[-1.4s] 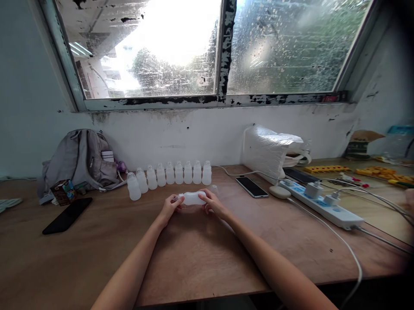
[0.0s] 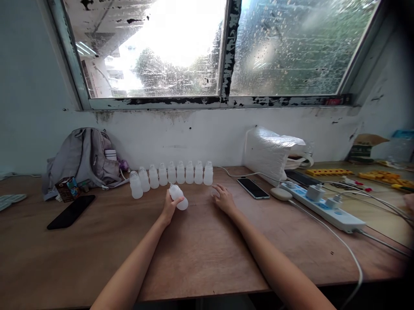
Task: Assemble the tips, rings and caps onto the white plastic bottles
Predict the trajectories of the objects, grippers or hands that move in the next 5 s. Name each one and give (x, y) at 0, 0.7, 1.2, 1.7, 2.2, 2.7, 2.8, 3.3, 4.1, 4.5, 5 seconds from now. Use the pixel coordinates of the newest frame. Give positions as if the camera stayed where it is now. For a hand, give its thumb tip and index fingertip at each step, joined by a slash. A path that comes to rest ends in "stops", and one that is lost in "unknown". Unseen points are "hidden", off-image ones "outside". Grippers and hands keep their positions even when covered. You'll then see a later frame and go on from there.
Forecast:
white plastic baby bottle: (179, 197) (188, 201) (188, 202) (193, 204) (196, 205) (198, 205) (198, 205) (198, 194) (220, 176) stops
clear plastic bottle cap: (214, 191) (206, 188) (206, 196) (205, 200) (208, 201) (210, 201) (210, 201) hidden hidden hidden hidden
left hand: (182, 196)/(179, 191) (191, 208)/(187, 197) (191, 209)/(188, 199) (194, 212)/(193, 199) (199, 213)/(197, 200) (201, 214)/(198, 198) (201, 214)/(199, 198) (197, 206)/(192, 190) (188, 206)/(183, 196) stops
right hand: (216, 195)/(211, 186) (212, 187)/(211, 186) (211, 189)/(210, 189) (208, 189)/(203, 199) (214, 191)/(209, 201) (215, 193)/(209, 201) (216, 193)/(209, 201) (195, 195)/(192, 194) (217, 183)/(223, 179) (219, 181)/(226, 177) (239, 187)/(244, 184)

